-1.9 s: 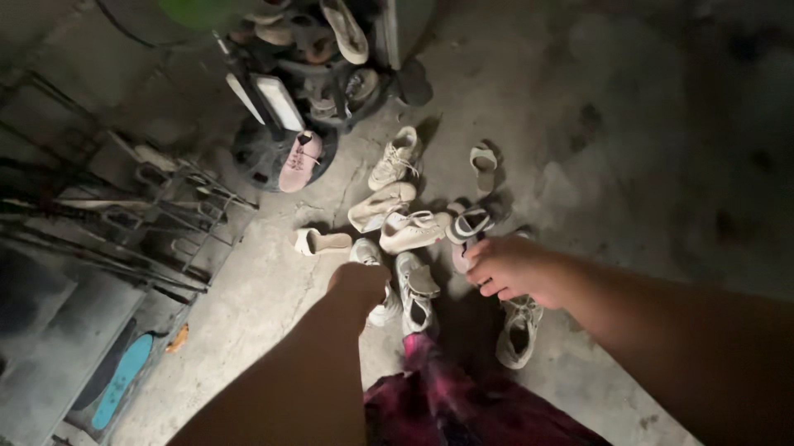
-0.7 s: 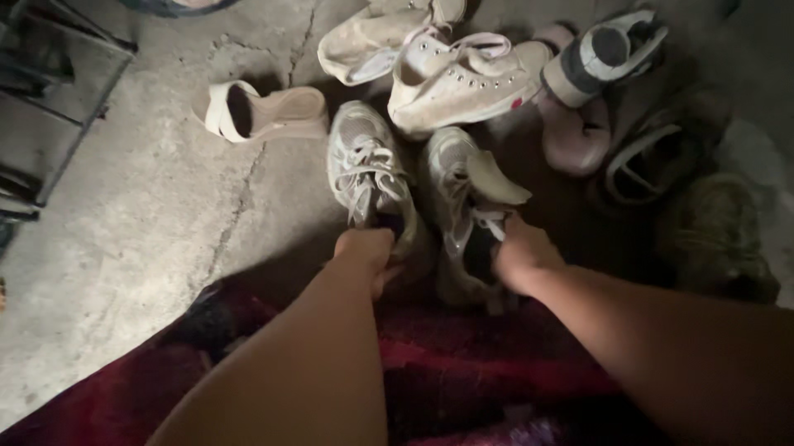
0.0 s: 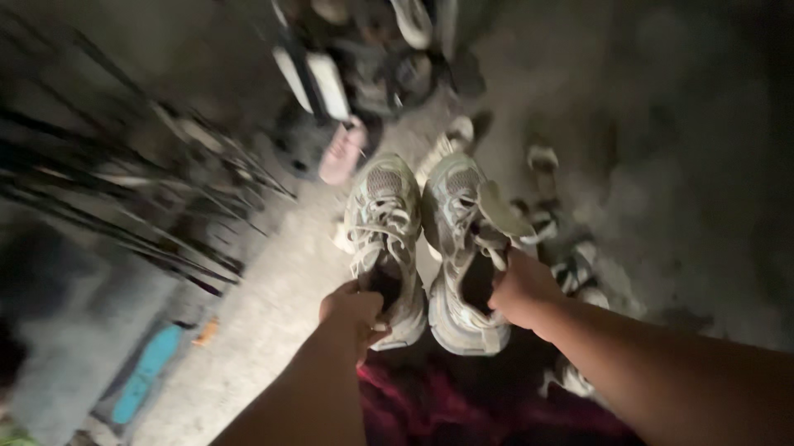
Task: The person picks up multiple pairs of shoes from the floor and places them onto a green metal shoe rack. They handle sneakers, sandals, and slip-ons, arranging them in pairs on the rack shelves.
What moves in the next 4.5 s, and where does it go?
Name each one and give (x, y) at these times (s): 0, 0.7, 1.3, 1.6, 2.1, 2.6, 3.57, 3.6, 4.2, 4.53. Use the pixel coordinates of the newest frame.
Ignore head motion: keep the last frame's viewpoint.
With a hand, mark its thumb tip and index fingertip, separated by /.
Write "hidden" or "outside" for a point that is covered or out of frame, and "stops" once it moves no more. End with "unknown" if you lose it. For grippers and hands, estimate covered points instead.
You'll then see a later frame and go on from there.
chunky white mesh sneaker: (386, 251) (100, 443) outside outside outside outside outside outside outside outside
chunky white mesh sneaker: (465, 254) (196, 359) outside outside outside outside outside outside outside outside
left hand: (379, 303)/(373, 277) outside outside outside outside outside outside outside outside outside
right hand: (492, 284)/(503, 265) (279, 353)/(267, 321) outside outside outside outside outside outside outside outside

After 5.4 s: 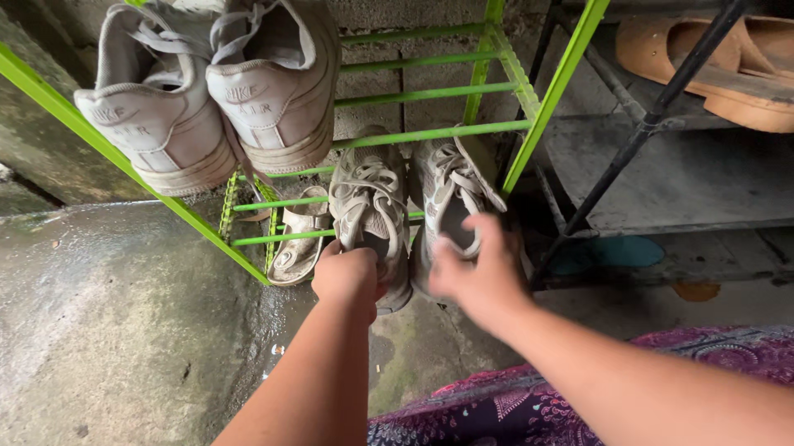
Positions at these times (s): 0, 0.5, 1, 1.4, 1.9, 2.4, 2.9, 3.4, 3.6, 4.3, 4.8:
chunky white mesh sneaker: (370, 221) (392, 161) (370, 126) (369, 160) stops
chunky white mesh sneaker: (454, 211) (467, 150) (453, 118) (446, 142) stops
left hand: (369, 257)/(354, 240) (388, 166)/(383, 155) (415, 167)/(330, 140) (439, 137)/(303, 122) outside unknown
right hand: (447, 252)/(475, 224) (469, 182)/(476, 153) (463, 189)/(480, 110) (617, 187)/(618, 126) unknown

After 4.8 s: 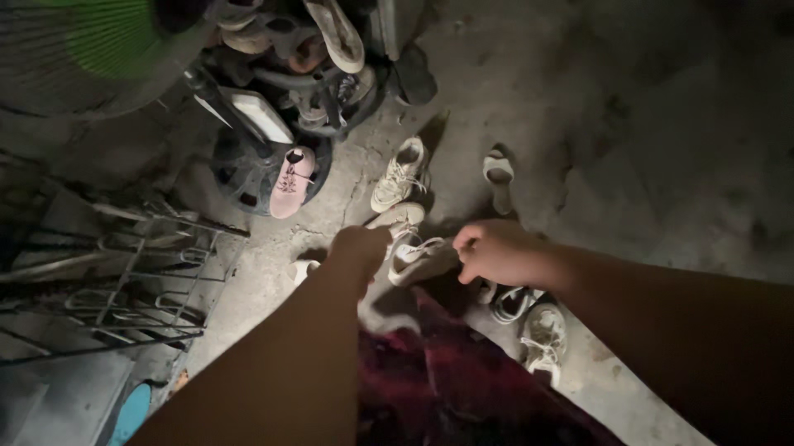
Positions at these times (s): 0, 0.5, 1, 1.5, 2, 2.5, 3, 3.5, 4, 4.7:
beige canvas lace-up shoe: (397, 221) (397, 221) (402, 229) (389, 234) (296, 225) (111, 342) outside outside outside outside
beige canvas lace-up shoe: (422, 261) (422, 261) (448, 264) (416, 251) (327, 246) (179, 345) outside outside outside outside
left hand: (387, 236)/(383, 254) (376, 249)/(371, 250) (372, 252)/(361, 241) (371, 248)/(364, 238) (275, 252)/(279, 254) (109, 409)/(106, 407) outside outside outside outside
right hand: (462, 269)/(459, 254) (431, 257)/(432, 254) (420, 273)/(419, 278) (407, 274)/(404, 267) (321, 289)/(322, 282) (199, 370)/(208, 364) outside outside outside outside

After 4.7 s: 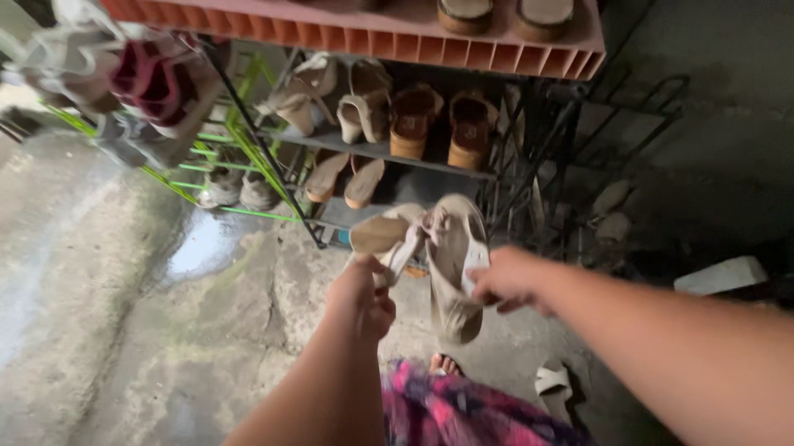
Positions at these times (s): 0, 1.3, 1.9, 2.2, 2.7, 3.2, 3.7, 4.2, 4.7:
beige canvas lace-up shoe: (388, 242) (397, 165) stops
beige canvas lace-up shoe: (457, 266) (434, 169) stops
left hand: (381, 259)/(376, 258) (369, 139)/(372, 150) (456, 123)/(455, 132) (516, 160)/(516, 171) (670, 341)/(655, 343) outside outside outside outside
right hand: (466, 279)/(468, 281) (449, 153)/(466, 147) (536, 179)/(563, 161) (602, 260)/(644, 238) outside outside outside outside outside

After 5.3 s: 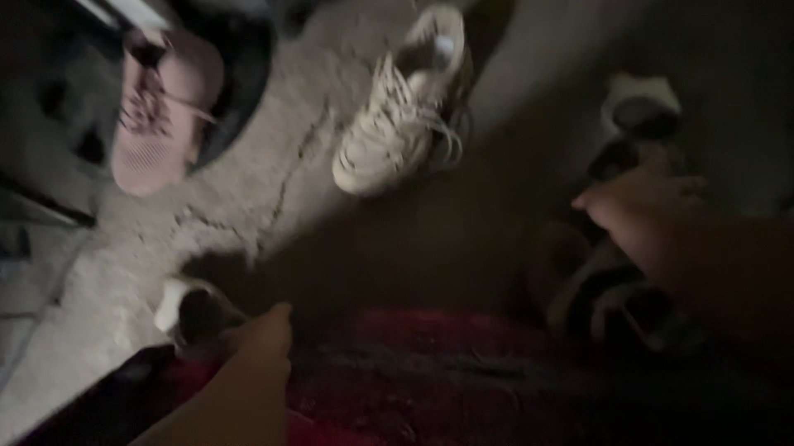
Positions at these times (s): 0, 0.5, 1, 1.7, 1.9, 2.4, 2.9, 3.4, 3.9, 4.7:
white slide sandal: (205, 316) (234, 307) (135, 292) hidden hidden hidden hidden hidden outside outside
white slide sandal: (643, 130) (569, 171) (540, 35) hidden hidden hidden hidden hidden hidden hidden
left hand: (284, 304)/(225, 335) (247, 298)/(264, 310) outside/(15, 415) unknown
right hand: (557, 197)/(608, 181) (526, 222)/(579, 188) (552, 276)/(656, 69) unknown

